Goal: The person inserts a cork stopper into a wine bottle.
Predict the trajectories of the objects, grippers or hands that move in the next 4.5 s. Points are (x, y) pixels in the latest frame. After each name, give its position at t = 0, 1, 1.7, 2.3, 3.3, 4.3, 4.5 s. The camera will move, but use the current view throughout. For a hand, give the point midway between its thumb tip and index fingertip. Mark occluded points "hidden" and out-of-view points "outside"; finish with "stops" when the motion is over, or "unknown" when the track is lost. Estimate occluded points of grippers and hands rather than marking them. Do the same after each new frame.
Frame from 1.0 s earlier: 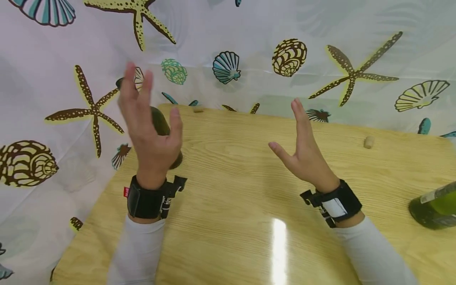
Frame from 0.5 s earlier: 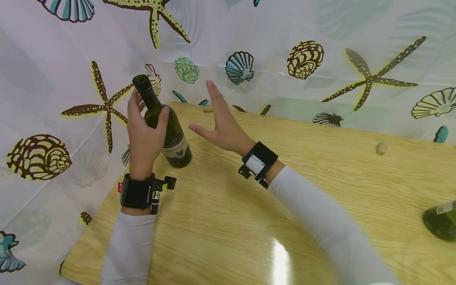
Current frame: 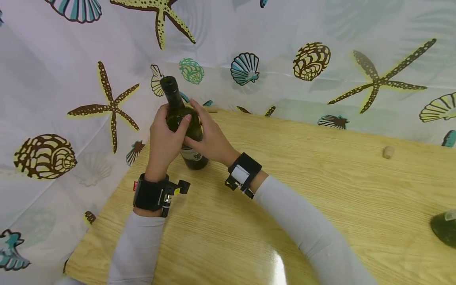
dark green wine bottle: (183, 124) (281, 137) (314, 148) stops
tan cork stopper: (388, 152) (388, 152) (388, 152) hidden (365, 87) (341, 108) (342, 108)
left hand: (188, 111) (291, 130) (325, 143) stops
right hand: (190, 120) (281, 137) (315, 147) (373, 137) (354, 93) (330, 109) (330, 109)

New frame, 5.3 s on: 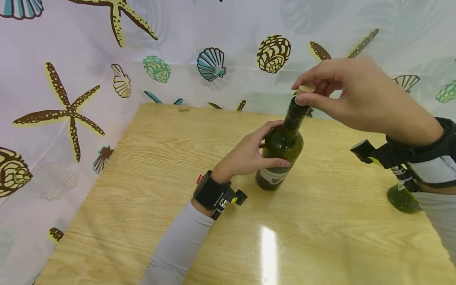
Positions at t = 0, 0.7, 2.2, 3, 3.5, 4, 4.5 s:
dark green wine bottle: (283, 146) (285, 146) (289, 147) (289, 147) (290, 146) (289, 146) (280, 125)
tan cork stopper: (306, 89) (311, 90) (316, 92) (316, 91) (313, 95) (309, 94) (295, 73)
left hand: (286, 142) (286, 143) (285, 147) (290, 148) (288, 146) (285, 146) (275, 124)
right hand: (296, 99) (300, 100) (303, 102) (309, 104) (300, 130) (291, 142) (283, 122)

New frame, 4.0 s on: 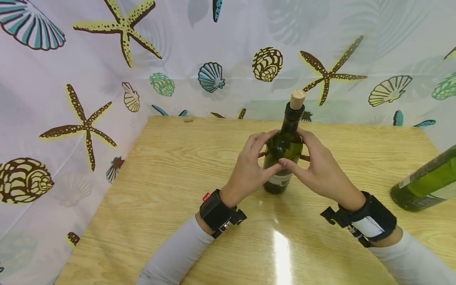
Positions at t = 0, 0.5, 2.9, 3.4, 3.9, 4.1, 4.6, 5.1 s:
dark green wine bottle: (284, 148) (276, 129) (272, 109) stops
light green wine bottle: (433, 180) (433, 180) hidden hidden (362, 161) (344, 158) (294, 161) (273, 163)
tan cork stopper: (297, 99) (285, 80) (280, 56) stops
tan cork stopper: (189, 119) (189, 119) hidden hidden (209, 118) (219, 124) (265, 117) (285, 107)
left hand: (279, 148) (270, 128) (198, 125) (201, 120) (214, 121) (224, 126) (269, 115) (286, 113)
right hand: (284, 144) (276, 126) unknown

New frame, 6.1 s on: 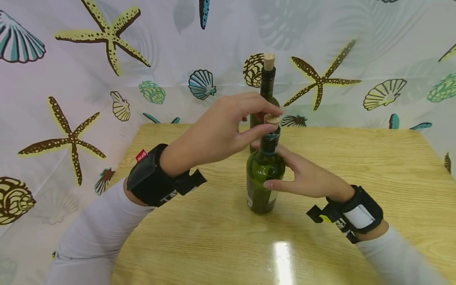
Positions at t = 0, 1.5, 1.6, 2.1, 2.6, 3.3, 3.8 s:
left hand: (277, 124) (274, 121) (274, 122) (275, 121) (272, 126) (275, 120) (262, 156)
right hand: (259, 160) (264, 160) (264, 161) (262, 161) (264, 160) (262, 161) (267, 166)

